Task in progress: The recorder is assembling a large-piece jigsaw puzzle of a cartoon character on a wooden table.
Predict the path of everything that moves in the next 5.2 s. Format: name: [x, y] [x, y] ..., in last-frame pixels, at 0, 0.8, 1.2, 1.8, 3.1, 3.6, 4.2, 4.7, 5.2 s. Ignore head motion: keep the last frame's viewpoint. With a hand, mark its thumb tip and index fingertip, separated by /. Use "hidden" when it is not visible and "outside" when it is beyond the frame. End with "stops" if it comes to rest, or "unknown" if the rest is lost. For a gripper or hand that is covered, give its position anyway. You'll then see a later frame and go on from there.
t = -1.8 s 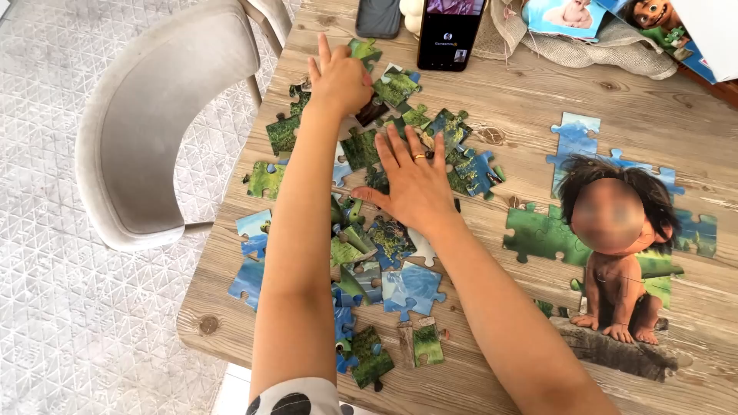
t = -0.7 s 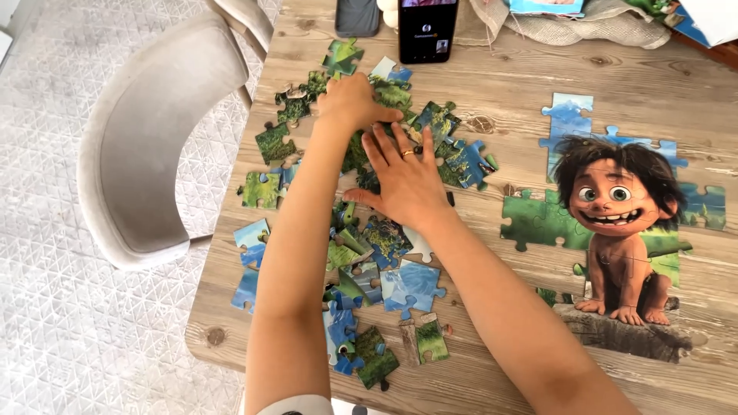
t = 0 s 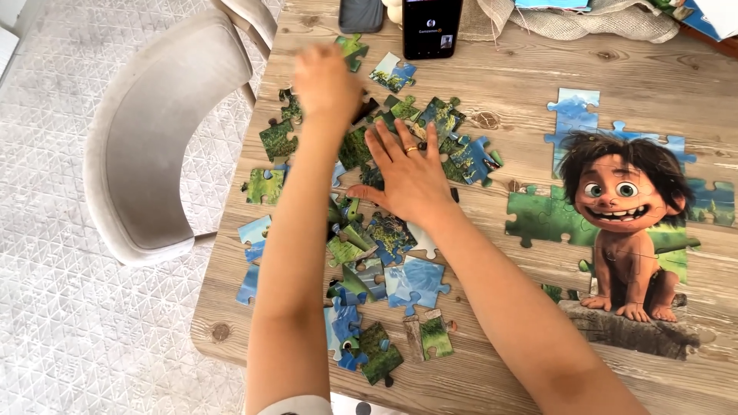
sky and leafy branch puzzle piece: [393, 73] [377, 80] [468, 163] [720, 233] [527, 199] [361, 155] stops
dark foliage and blue puzzle piece: [390, 235] [390, 235] [390, 235] [390, 235] [390, 235] [390, 235] [391, 237] [542, 226] [719, 250]
left hand: [352, 82]/[334, 52] [372, 102]/[351, 61] [458, 185]/[458, 174] [584, 330]/[590, 284] [427, 215]/[423, 185] [349, 295]/[346, 272] [360, 302]/[334, 252] [367, 302]/[343, 252] [372, 301]/[347, 253]
right hand: [349, 195]/[370, 130] [388, 142]/[385, 125] [507, 155]/[491, 155] outside [546, 201]/[540, 174] [374, 235]/[385, 224] [397, 237]/[400, 221] [576, 212]/[572, 200] outside

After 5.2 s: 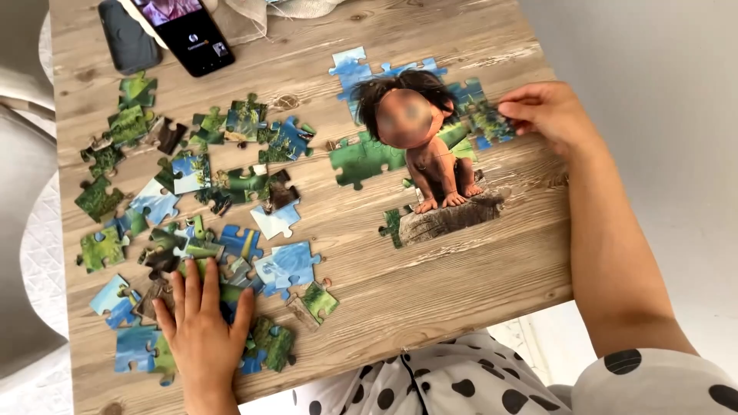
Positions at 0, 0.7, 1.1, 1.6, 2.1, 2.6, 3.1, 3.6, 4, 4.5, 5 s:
dark foliage and blue puzzle piece: [489, 123] [484, 120] [483, 119] [486, 118] [488, 122] [492, 119] [492, 120] [501, 114] [421, 138] [283, 180] hidden
left hand: [248, 291]/[207, 261] [254, 292]/[211, 262] [254, 291]/[212, 262] [253, 291]/[212, 261] [300, 251]/[267, 214] [473, 137]/[473, 114] [470, 140]/[470, 117] [472, 146]/[479, 100] [457, 150]/[462, 109] [215, 205]/[207, 185] [210, 209]/[203, 196]
right hand: [503, 107]/[502, 102] [491, 109]/[498, 107] [477, 134]/[476, 109] [479, 137]/[480, 108] [516, 102]/[512, 89] [497, 118]/[495, 103] [495, 127]/[519, 125] [510, 102]/[516, 111] unknown

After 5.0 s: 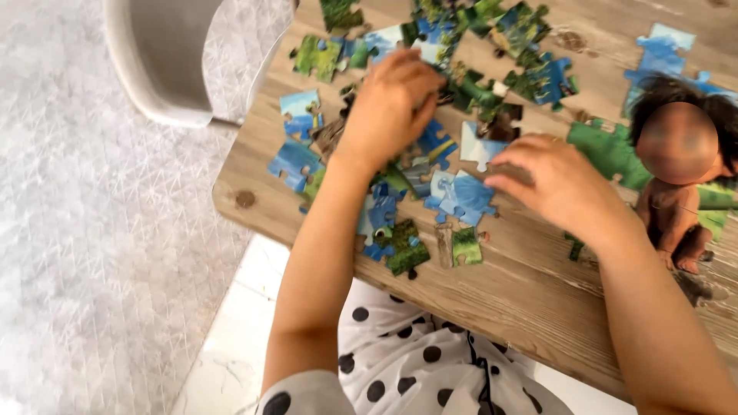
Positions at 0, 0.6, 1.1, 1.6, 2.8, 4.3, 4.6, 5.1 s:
rock and grass puzzle piece: [460, 246] [460, 246] [460, 246] hidden [443, 237] [419, 193] [329, 194] [277, 202]
dark green grass puzzle piece: [405, 248] [405, 248] [405, 248] [414, 236] [470, 150] stops
left hand: [429, 96]/[435, 80] [380, 67]/[384, 56] [384, 73]/[384, 62] unknown
right hand: [488, 183]/[494, 165] [421, 270]/[410, 197] [436, 235]/[448, 157] [418, 259]/[423, 210] [439, 268]/[431, 211] [451, 189]/[445, 167] [442, 197]/[450, 171] [438, 203]/[449, 177]

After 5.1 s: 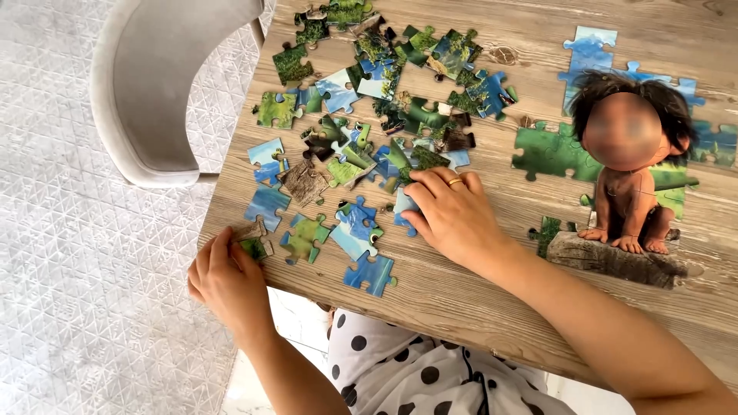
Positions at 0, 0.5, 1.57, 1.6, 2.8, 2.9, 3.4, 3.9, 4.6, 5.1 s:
pale sky and mountain puzzle piece: [457, 159] [457, 159] [457, 159] [457, 159] [457, 159] [457, 159] [457, 159] [446, 149] [737, 28] outside
blue mountain puzzle piece: [430, 201] [430, 201] [430, 201] [430, 201] [437, 194] [436, 201] [457, 213] [464, 211] stops
dark green grass puzzle piece: [428, 158] [428, 158] [428, 158] [428, 158] [385, 180] [384, 180] [372, 163] hidden hidden hidden
deep blue puzzle piece with green tab: [491, 95] [491, 95] [511, 52] [509, 50] [528, 48] stops
left hand: [235, 243]/[228, 229] [276, 174]/[268, 155] [435, 138]/[421, 99] [434, 137]/[421, 98] [387, 182]/[373, 99] [381, 189]/[371, 106] [366, 185]/[362, 112] [354, 127]/[342, 94] [419, 137]/[412, 101] [444, 157]/[441, 125]
right hand: [405, 216]/[412, 189] [405, 216]/[412, 188] [471, 137]/[488, 67] [469, 141]/[483, 72] [443, 199]/[442, 127] [441, 209]/[440, 134] [461, 223]/[463, 120] [446, 185]/[448, 129] outside outside

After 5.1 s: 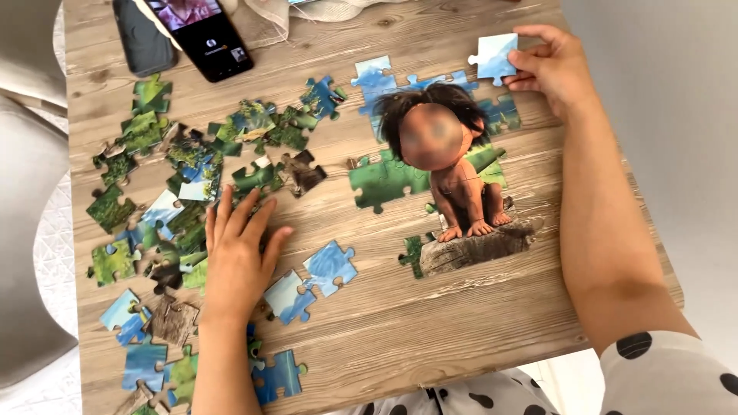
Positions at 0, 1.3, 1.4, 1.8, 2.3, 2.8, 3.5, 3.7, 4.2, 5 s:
pale sky and mountain puzzle piece: [496, 56] [411, 60] [412, 63] [409, 64] [411, 68] [416, 65] [299, 118] [221, 163] [164, 196] [157, 199]
left hand: [289, 231]/[273, 203] [300, 239]/[280, 207] [300, 239]/[280, 207] [304, 241]/[282, 208] [304, 242]/[283, 210] [305, 240]/[285, 210] [317, 228]/[294, 194] [316, 230]/[293, 197] [315, 225]/[296, 193] [315, 234]/[310, 213]
right hand: [511, 55]/[514, 30] [421, 55]/[422, 32] [420, 58]/[422, 36] [418, 62]/[423, 43] [407, 96]/[410, 43] [413, 92]/[415, 49] [295, 121]/[278, 97] [213, 167]/[190, 151] [196, 229]/[161, 212] [175, 207]/[177, 197]

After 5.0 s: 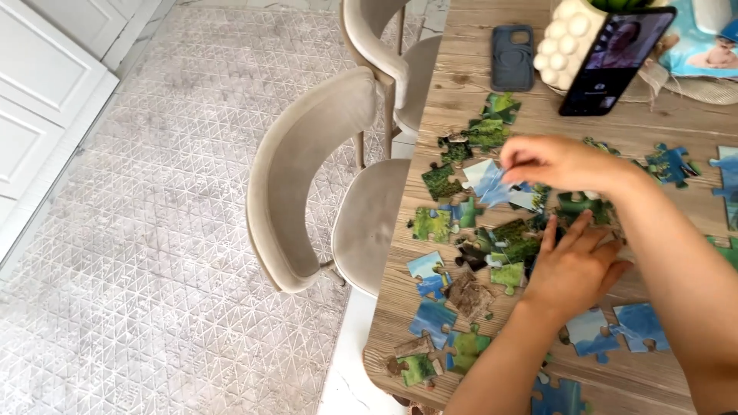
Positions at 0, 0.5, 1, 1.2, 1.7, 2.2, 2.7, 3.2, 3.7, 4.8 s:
pale sky and mountain puzzle piece: [484, 179] [484, 179] [484, 179] [484, 179] [484, 179] [484, 179] [484, 179] [484, 179] [484, 179] [644, 147]
blue cloudy sky puzzle piece: [496, 188] [670, 192] outside outside outside outside outside outside [661, 209] [527, 249]
left hand: [624, 268]/[616, 245] [607, 244]/[612, 232] [624, 269]/[627, 256] [622, 266]/[623, 252] [627, 270]/[628, 255] [629, 271]/[629, 257] [631, 273]/[631, 258] [624, 267]/[624, 254] [518, 216]/[526, 202] [469, 208]/[475, 197]
right hand: [508, 186]/[511, 179] [687, 187]/[675, 168] outside outside outside outside outside outside [672, 194]/[674, 172] [652, 137]/[646, 121]

